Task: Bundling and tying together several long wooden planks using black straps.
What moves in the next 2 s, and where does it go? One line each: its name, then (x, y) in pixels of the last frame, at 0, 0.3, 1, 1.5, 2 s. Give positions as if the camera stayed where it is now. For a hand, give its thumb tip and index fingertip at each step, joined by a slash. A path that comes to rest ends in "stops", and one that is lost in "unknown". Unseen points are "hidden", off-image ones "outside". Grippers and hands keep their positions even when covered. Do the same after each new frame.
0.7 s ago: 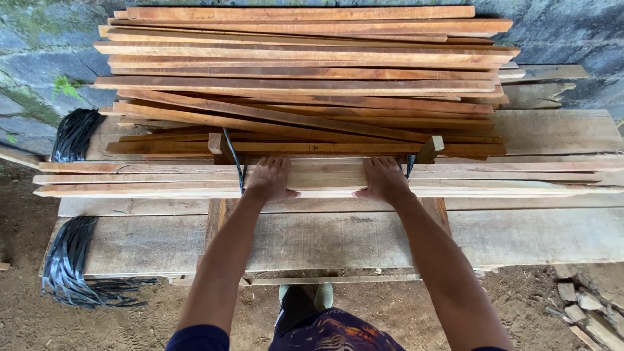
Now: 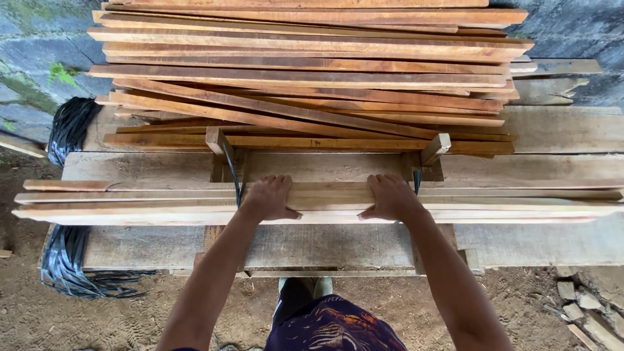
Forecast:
bundle of long pale wooden planks: (326, 202) (327, 193) (331, 184) (328, 183) (325, 184)
left hand: (295, 217)/(283, 187) (299, 203)/(292, 168) (297, 180)/(289, 155) (295, 177)/(290, 155) (296, 175)/(288, 154)
right hand: (362, 218)/(373, 188) (358, 204)/(363, 165) (360, 184)/(370, 157) stops

